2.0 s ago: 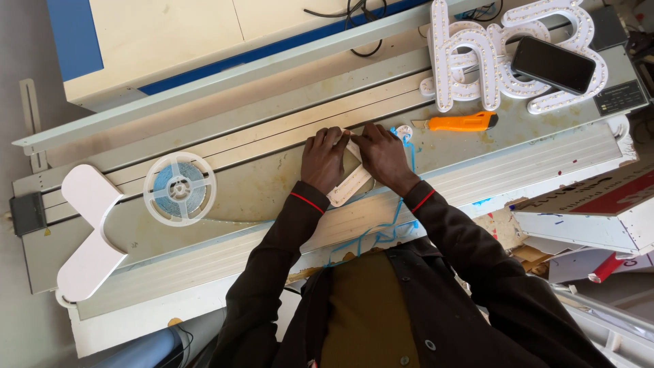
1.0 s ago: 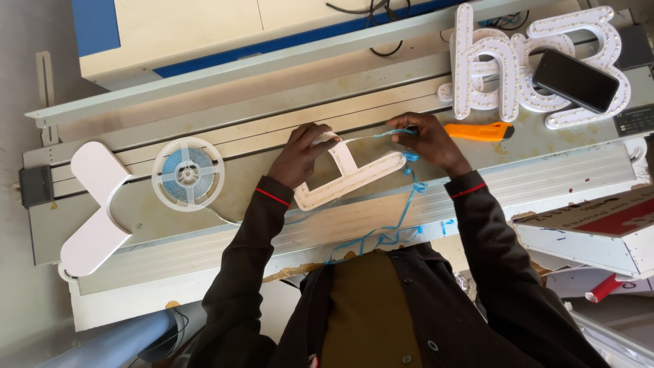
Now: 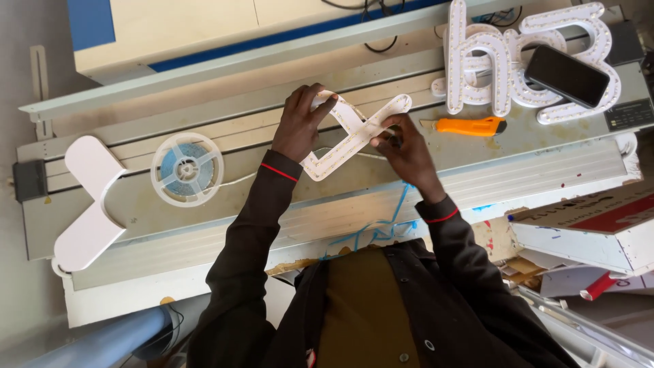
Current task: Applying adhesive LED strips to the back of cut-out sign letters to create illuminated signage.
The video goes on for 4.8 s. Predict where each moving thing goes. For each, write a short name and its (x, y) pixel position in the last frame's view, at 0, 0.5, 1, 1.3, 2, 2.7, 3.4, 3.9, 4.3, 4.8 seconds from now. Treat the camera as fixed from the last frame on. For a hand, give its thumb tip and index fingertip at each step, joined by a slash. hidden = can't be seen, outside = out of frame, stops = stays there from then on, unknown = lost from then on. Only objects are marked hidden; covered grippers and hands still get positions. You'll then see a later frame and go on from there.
white letter P: (347, 133) (336, 121) (346, 133) (339, 132) (345, 135) (334, 121) (341, 118) (362, 113) (355, 121) (354, 121)
orange utility knife: (468, 126) (468, 126) (468, 126) (468, 126) (468, 126) (468, 126) (480, 128) (479, 125) (389, 151) (359, 161)
white LED strip: (368, 123) (368, 150) (367, 147) (356, 129) (359, 133) (365, 137) (349, 162) (326, 150) (336, 155) (346, 154)
left hand: (312, 118)/(335, 99) (308, 104)/(327, 91) (324, 118)/(334, 105) (327, 122)/(339, 108) (332, 127)/(343, 112) (369, 148)/(353, 117) (335, 149)/(356, 145) (332, 137)/(327, 117) (342, 151)/(337, 142) (342, 152)/(342, 151)
right hand: (373, 140)/(379, 122) (379, 176)/(372, 160) (365, 154)/(369, 136) (376, 140)/(364, 129) (376, 147)/(362, 137) (373, 146)/(365, 136) (450, 150)/(447, 127) (476, 139)/(469, 116) (393, 154)/(390, 141) (370, 171)/(365, 157)

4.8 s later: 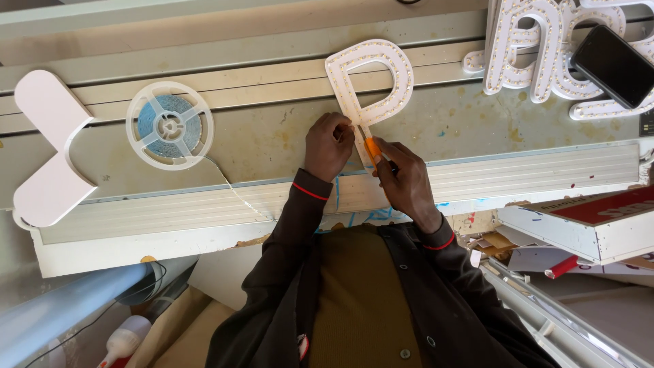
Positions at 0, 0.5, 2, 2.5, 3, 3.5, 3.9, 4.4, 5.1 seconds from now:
white letter P: (368, 90) (367, 90) (367, 90) (370, 93) (371, 93) (371, 92) (370, 93) (371, 96) (382, 77)
orange utility knife: (373, 150) (368, 149) (366, 145) (363, 146) (367, 147) (365, 143) (391, 150) (442, 144) (442, 144)
white LED strip: (353, 128) (352, 128) (354, 125) (354, 128) (353, 129) (355, 129) (351, 131) (343, 123) (338, 136)
right hand: (380, 156)/(376, 138) (377, 157)/(372, 140) (373, 158)/(364, 143) (369, 168)/(361, 148) (375, 167)/(370, 146) (374, 166)/(367, 141) (388, 159)/(392, 135) (401, 152)/(409, 133) (401, 137)/(414, 113)

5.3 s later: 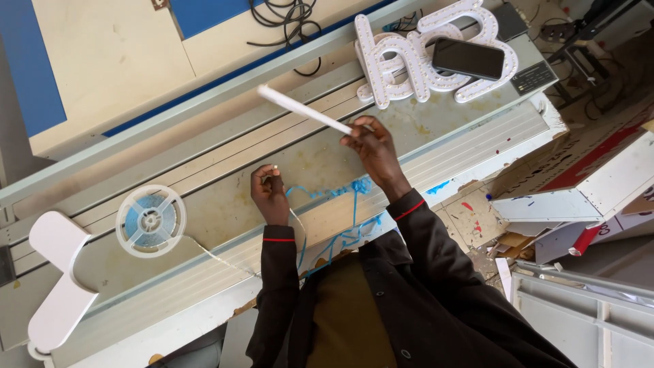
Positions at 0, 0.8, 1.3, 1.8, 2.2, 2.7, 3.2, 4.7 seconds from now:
white letter P: (305, 110) (381, 72) stops
white two-lobed sign cut-out: (63, 278) (63, 278) (63, 278) (63, 278) (69, 276) (172, 178) (266, 139) (301, 133)
white LED strip: (276, 172) (309, 175) (302, 211) (221, 221) (200, 243) (250, 216) (321, 204) (298, 167)
left hand: (274, 172)/(273, 167) (307, 182)/(302, 170) (303, 218)/(296, 206) (166, 307)/(171, 301) (47, 332)/(65, 348) (192, 233)/(177, 225) (285, 197)/(281, 189) (279, 186)/(261, 158)
right hand: (355, 133)/(357, 122) (383, 131)/(378, 128) (307, 214)/(304, 215) (230, 193)/(229, 196) (189, 228)/(190, 229) (243, 206)/(242, 205) (320, 197)/(317, 193) (298, 166)/(296, 165)

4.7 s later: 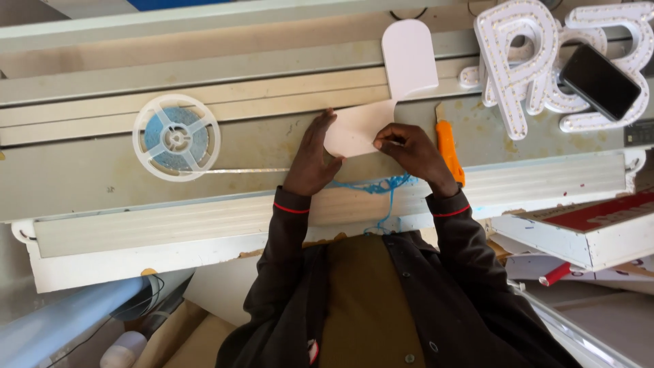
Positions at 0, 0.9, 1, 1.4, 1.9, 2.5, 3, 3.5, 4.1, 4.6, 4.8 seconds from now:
white LED strip: (376, 143) (345, 132) (344, 132) (342, 132) (339, 130) (343, 131) (351, 128) (364, 124) (375, 121) (392, 119) (392, 122)
left hand: (345, 156)/(336, 116) (340, 145)/(331, 114) (333, 141)/(330, 113) (331, 128)/(330, 109) (321, 131)/(329, 110) (335, 128)/(333, 112) (333, 129)/(337, 125) (358, 151)/(357, 130) (373, 150)/(370, 127) (385, 148)/(380, 124) (386, 134)/(382, 126)
right hand: (377, 143)/(374, 140) (357, 127)/(360, 131) (358, 127)/(360, 131) (357, 126)/(358, 131) (356, 129)/(356, 132) (355, 125)/(358, 130) (366, 125)/(366, 124) (376, 119)/(373, 114) (384, 118)/(384, 113) (407, 120)/(400, 117) (401, 122)/(397, 119)

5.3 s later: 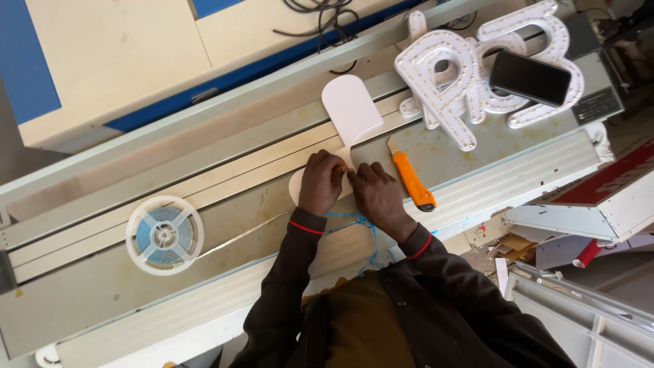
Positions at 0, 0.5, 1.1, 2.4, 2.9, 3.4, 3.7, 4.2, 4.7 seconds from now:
white two-lobed sign cut-out: (342, 146) (344, 146) (344, 147) (265, 149) (249, 136) (276, 146) (279, 154) (287, 154) (287, 175)
white LED strip: (346, 171) (347, 170) (345, 170) (333, 183) (341, 161) (315, 171) (326, 172) (330, 170) (335, 169)
blue backing tape: (366, 223) (366, 223) (366, 223) (366, 223) (376, 223) (375, 262) stops
left hand: (344, 166)/(342, 170) (343, 167)/(339, 156) (346, 167)/(339, 158) (296, 187)/(282, 166) (292, 176)/(274, 156) (315, 182)/(300, 164) (316, 185)/(306, 169) (321, 185)/(314, 170) (330, 191)/(317, 176)
right hand: (355, 176)/(350, 174) (354, 186)/(350, 174) (352, 193)/(348, 176) (366, 201)/(360, 190) (419, 161)/(417, 152) (326, 174)/(323, 168) (341, 168)/(330, 165) (350, 169)/(336, 169) (349, 168)/(337, 163)

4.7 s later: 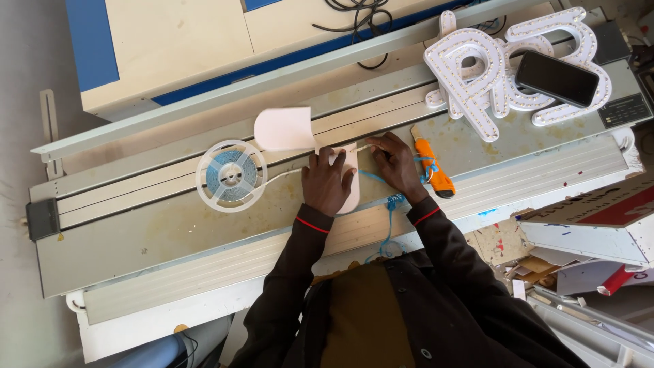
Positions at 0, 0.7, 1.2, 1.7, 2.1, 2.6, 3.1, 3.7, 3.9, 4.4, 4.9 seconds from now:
left hand: (354, 170)/(342, 156) (345, 154)/(347, 150) (344, 155)/(346, 154) (341, 157)/(341, 150) (345, 155)/(346, 154) (353, 152)/(353, 151) stops
right hand: (375, 146)/(363, 140) (369, 151)/(365, 148) (359, 151)/(361, 145) (364, 146)/(366, 142) (365, 146)/(367, 143) (371, 151)/(362, 143) (364, 156)/(360, 146) (354, 172)/(351, 159) (357, 170)/(353, 159) (361, 170)/(354, 159) (360, 178)/(355, 158)

